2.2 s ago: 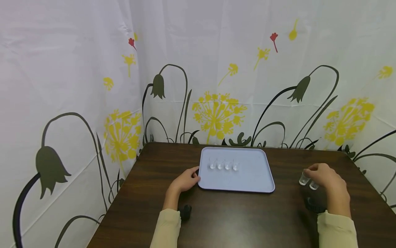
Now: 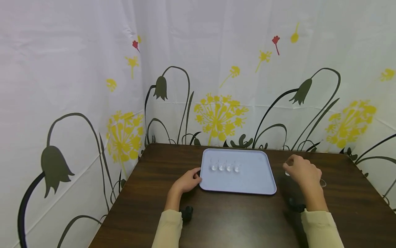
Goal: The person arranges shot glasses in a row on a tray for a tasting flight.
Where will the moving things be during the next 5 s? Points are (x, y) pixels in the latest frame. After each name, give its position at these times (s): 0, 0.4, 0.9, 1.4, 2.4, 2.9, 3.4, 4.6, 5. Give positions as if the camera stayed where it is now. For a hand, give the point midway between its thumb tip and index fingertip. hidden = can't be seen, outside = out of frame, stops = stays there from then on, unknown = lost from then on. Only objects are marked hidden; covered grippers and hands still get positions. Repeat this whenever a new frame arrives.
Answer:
clear shot glass: (289, 168) (273, 164) (252, 165) (247, 166) stops
right hand: (277, 164) (261, 162) (242, 162) (237, 163) (237, 163) (253, 167) (277, 165) (308, 179) (306, 182)

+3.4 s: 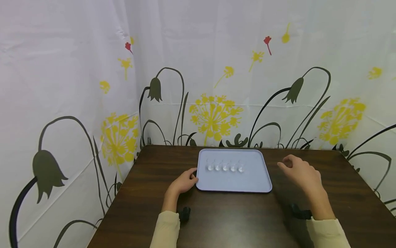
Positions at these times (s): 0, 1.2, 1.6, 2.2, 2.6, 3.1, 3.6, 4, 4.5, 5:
clear shot glass: hidden (312, 183) (311, 183) (311, 182) (309, 178) (296, 167) (279, 163) (264, 162) (255, 164) hidden
right hand: (272, 163) (302, 176) (300, 179) (299, 179) (297, 174) (285, 166) (267, 160) (253, 161) (244, 162) unknown

